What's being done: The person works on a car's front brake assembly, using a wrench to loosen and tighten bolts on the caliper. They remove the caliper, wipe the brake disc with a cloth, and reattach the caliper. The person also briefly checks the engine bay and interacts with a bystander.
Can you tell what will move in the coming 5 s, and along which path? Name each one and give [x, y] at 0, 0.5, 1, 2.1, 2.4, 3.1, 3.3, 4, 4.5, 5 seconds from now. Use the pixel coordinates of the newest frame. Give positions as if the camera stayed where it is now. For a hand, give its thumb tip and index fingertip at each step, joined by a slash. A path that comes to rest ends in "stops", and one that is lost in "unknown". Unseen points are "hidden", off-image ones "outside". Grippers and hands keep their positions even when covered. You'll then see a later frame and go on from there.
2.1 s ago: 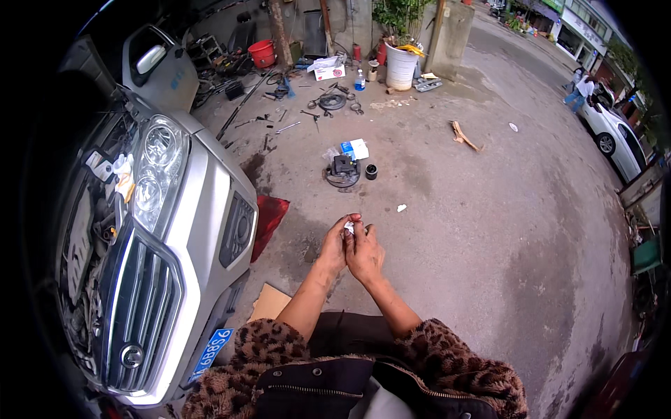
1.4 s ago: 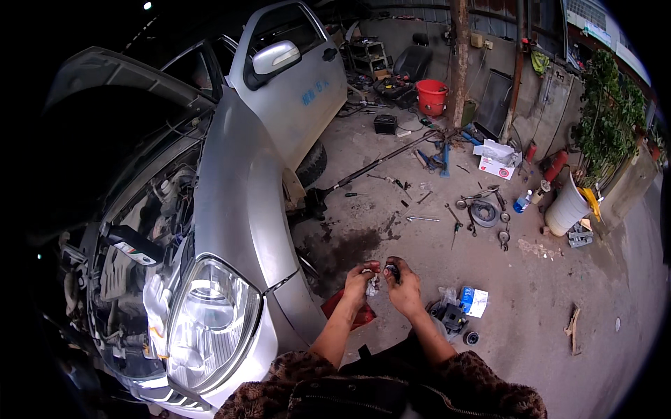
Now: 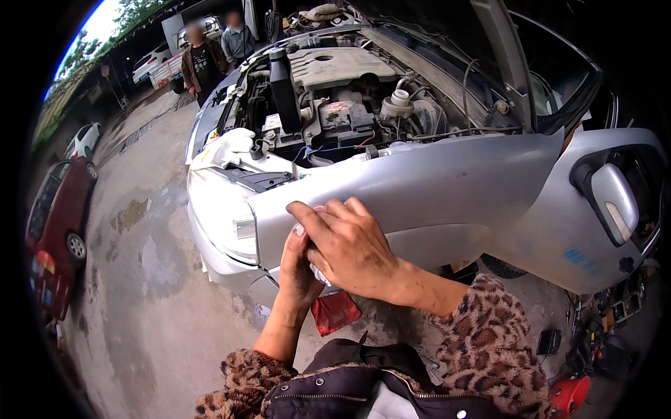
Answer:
black plastic fluid bottle: [285, 96] [279, 102] [293, 96] [351, 56] [360, 49] [367, 67] [371, 74] [375, 76] stops
small grey bottle cap: [277, 53] [285, 50] [293, 47] [385, 27] [397, 25] [452, 44] stops
stained white wiping cloth: [319, 274] [249, 74] hidden hidden hidden hidden hidden hidden hidden hidden
left hand: [300, 228]/[324, 216] [281, 74]/[256, 78] [308, 78]/[287, 77] [381, 50]/[364, 33] [388, 49]/[375, 31] [387, 65]/[383, 53] [388, 71]/[387, 59] [391, 74]/[391, 63] [392, 74]/[393, 62] unknown
right hand: [316, 247]/[304, 206] [264, 54]/[273, 48] [296, 51]/[291, 45] [395, 31]/[397, 25] [404, 32]/[404, 24] [453, 42]/[458, 36] [457, 42]/[462, 36] stops

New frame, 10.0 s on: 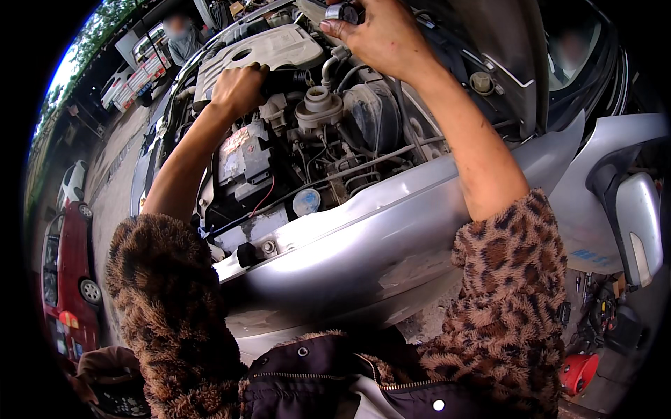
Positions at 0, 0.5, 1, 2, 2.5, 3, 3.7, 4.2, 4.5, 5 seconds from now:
black plastic fluid bottle: [279, 83] [278, 83] [196, 112] [138, 206] [142, 202] [134, 209] [135, 217] [139, 217] [138, 222] [114, 278]
small grey bottle cap: [343, 13] [346, 14] [312, 42] [110, 172] [109, 157] [102, 178] [107, 180] [96, 206] [91, 224] [84, 256]
left hand: [258, 94]/[260, 76] [263, 95]/[260, 77] [190, 102]/[178, 98] [128, 208]/[124, 197] [133, 202]/[129, 199] [125, 211]/[122, 205] [125, 217]/[123, 213] [126, 214]/[125, 213] [125, 219]/[125, 218] [86, 272]/[94, 262]
right hand: [325, 22]/[335, 2] [327, 23]/[336, 1] [300, 54]/[296, 32] [104, 189]/[108, 165] [103, 187]/[117, 152] [89, 199]/[102, 172] [103, 192]/[103, 181] [102, 184]/[113, 170] [98, 193]/[111, 171] [73, 254]/[74, 226]

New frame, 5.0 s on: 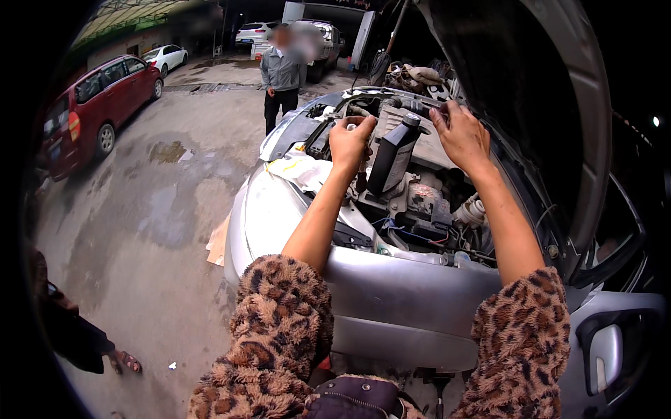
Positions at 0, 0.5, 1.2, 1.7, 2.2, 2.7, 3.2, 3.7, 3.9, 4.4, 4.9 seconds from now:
black plastic fluid bottle: [392, 159] [392, 165] [441, 161] [440, 181] stops
small grey bottle cap: [412, 119] [439, 118] [465, 117] [459, 136] stops
stained white wiping cloth: [351, 127] [224, 361] [199, 377] [202, 397] [201, 415] [223, 381] [258, 376] outside outside outside outside
ratchet wrench with socket: hidden [238, 376] [211, 389] [217, 407] outside [235, 389] [261, 372] [328, 412] outside outside outside
left hand: [378, 120]/[369, 124] [207, 338]/[218, 336] [184, 359]/[193, 359] [181, 376]/[191, 375] [177, 394]/[187, 394] [203, 361]/[210, 355] [241, 365]/[250, 350] [305, 404]/[313, 399] outside outside outside
right hand: [434, 113]/[449, 111] [384, 128]/[411, 104] [453, 119]/[458, 111] [453, 139]/[453, 129] [454, 145]/[457, 131] [230, 394]/[226, 367] [257, 384]/[260, 370] outside/[319, 417] outside outside outside

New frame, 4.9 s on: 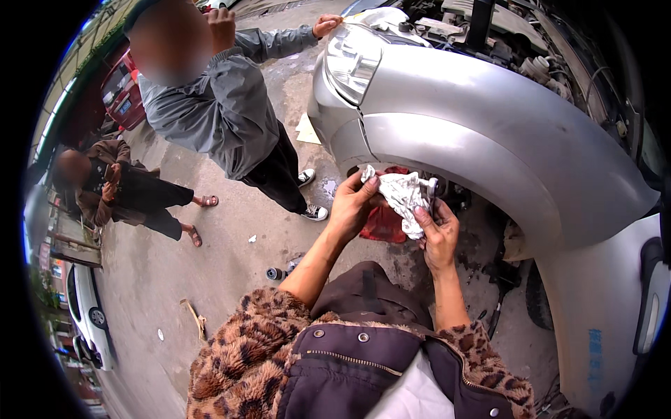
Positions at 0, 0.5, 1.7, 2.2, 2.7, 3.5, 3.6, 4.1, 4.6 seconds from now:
stained white wiping cloth: [404, 199] [410, 189] [388, 177] [390, 199] [372, 222] [400, 196] [407, 186] [417, 178] [424, 182]
ratchet wrench with socket: [432, 197] [449, 191] [444, 201] [420, 195] [411, 210] [440, 170] [451, 164] [449, 188] [480, 186]
left hand: [375, 181]/[383, 177] [359, 159]/[371, 156] [372, 147]/[386, 149] [398, 210]/[394, 186] [373, 212]/[361, 178] [384, 193]/[385, 174] [391, 192]/[393, 173] [398, 165]/[394, 151] [402, 163]/[399, 151]
right hand: [418, 210]/[418, 201] [436, 201]/[436, 194] [437, 208]/[431, 193] [407, 203]/[411, 187] [398, 219]/[396, 206] [431, 181]/[425, 177] [443, 174]/[436, 170] [428, 191]/[426, 188] [469, 191]/[467, 177]

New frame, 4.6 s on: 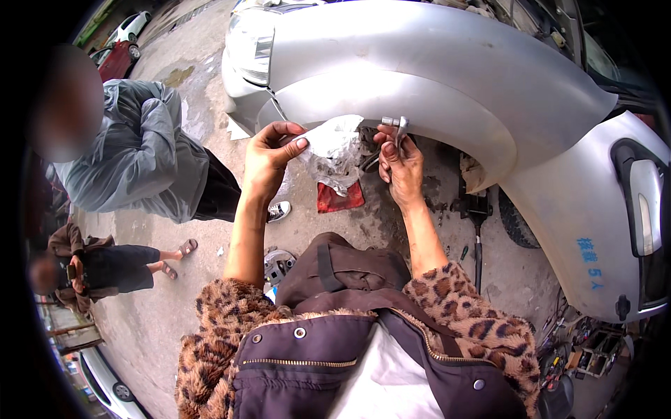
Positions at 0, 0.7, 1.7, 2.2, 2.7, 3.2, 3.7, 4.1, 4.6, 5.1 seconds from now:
stained white wiping cloth: [334, 151] [334, 148] [394, 173] [391, 180] [338, 158] [418, 187] [480, 198] [442, 217] [425, 202] [370, 162]
ratchet wrench with socket: [399, 134] [367, 118] [386, 172] [396, 186] [423, 187] [454, 189] [488, 192] [433, 210] [427, 195] [370, 160]
left hand: [304, 140]/[299, 129] [285, 131]/[290, 128] [379, 168]/[387, 176] [384, 180]/[393, 185] [334, 149]/[338, 156] [402, 176]/[423, 183] [459, 193]/[475, 198] [429, 194]/[438, 196] [425, 194]/[428, 196] [375, 163]/[372, 160]
right hand: [387, 143]/[383, 129] [352, 128]/[355, 115] [384, 172]/[385, 181] [389, 183]/[402, 191] [339, 172]/[348, 158] [417, 193]/[423, 182] [492, 201]/[488, 205] [459, 219]/[463, 208] [430, 204]/[430, 198] [435, 153]/[431, 154]

